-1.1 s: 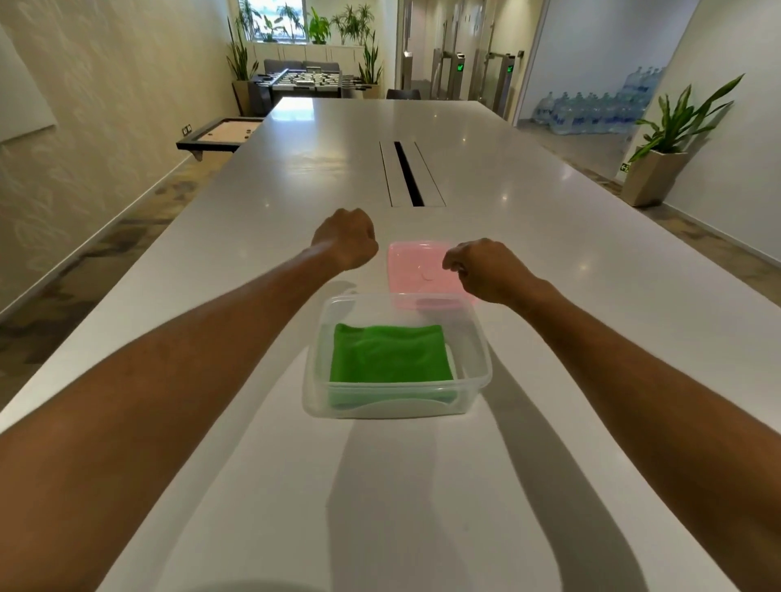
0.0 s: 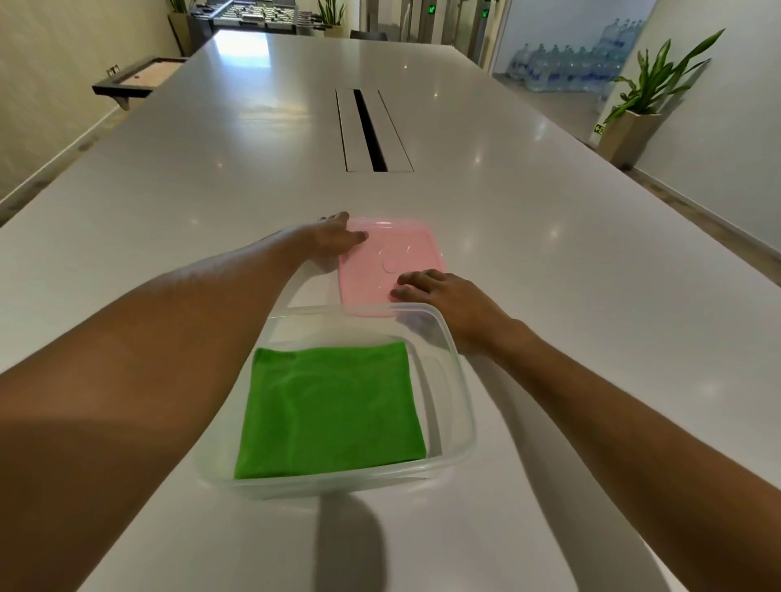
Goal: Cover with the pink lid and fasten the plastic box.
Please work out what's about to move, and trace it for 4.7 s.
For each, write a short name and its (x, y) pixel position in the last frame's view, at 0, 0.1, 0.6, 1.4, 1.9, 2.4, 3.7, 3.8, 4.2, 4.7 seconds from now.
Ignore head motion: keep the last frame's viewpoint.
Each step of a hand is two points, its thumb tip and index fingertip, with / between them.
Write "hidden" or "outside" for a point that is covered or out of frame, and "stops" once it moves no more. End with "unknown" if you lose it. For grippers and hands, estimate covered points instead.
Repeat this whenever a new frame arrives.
pink plastic lid: (392, 265) (390, 266) (376, 199) (324, 249) (343, 359) (335, 374) (343, 381) (345, 378) stops
left hand: (365, 233)/(349, 231) (365, 228)/(349, 227) (319, 137)/(324, 157) (194, 179)/(202, 151) (243, 303)/(262, 294) (229, 341)/(251, 319) (245, 320)/(261, 312) (244, 305)/(255, 305) (250, 304)/(258, 302) (250, 308)/(259, 310)
right hand: (405, 325)/(396, 292) (407, 329)/(396, 295) (427, 232)/(418, 213) (518, 204)/(513, 129) (455, 344)/(460, 306) (436, 353)/(440, 330) (454, 356)/(442, 351) (458, 348)/(447, 344) (461, 350)/(448, 347) (439, 306)/(445, 320)

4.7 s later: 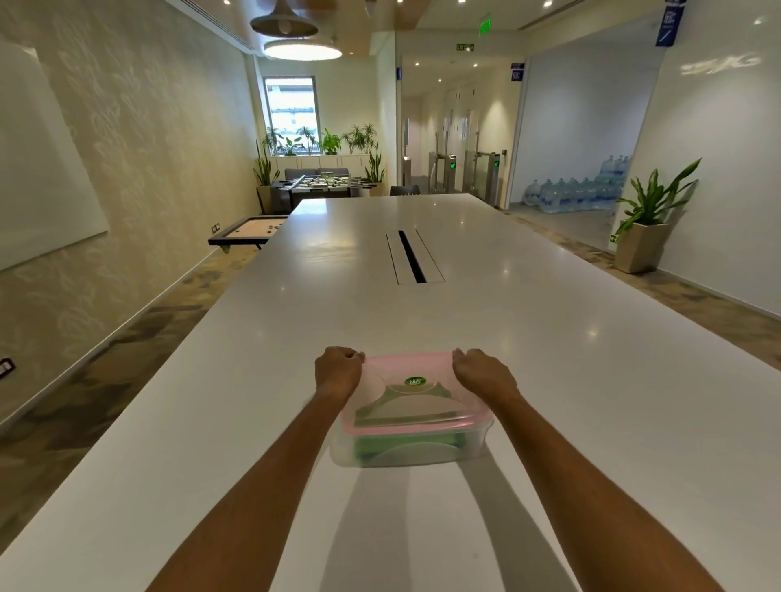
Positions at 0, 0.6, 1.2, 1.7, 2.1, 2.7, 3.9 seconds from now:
pink plastic lid: (412, 392) (413, 391) (413, 393) (414, 393) (403, 376) (360, 317) (343, 318)
transparent plastic box: (410, 422) (411, 421) (412, 423) (412, 422) (403, 406) (361, 341) (344, 338)
folded green towel: (410, 422) (410, 422) (410, 422) (410, 422) (402, 408) (361, 345) (345, 343)
left hand: (358, 352)/(359, 357) (356, 352)/(361, 366) (358, 354)/(363, 366) (361, 358)/(360, 364) (347, 351)/(358, 358) (311, 325)/(317, 328) (302, 330)/(310, 336)
right hand: (461, 348)/(468, 362) (456, 352)/(474, 372) (480, 368)/(484, 389) (480, 388)/(485, 411) (457, 372)/(466, 384) (398, 290)/(408, 301) (372, 293)/(370, 303)

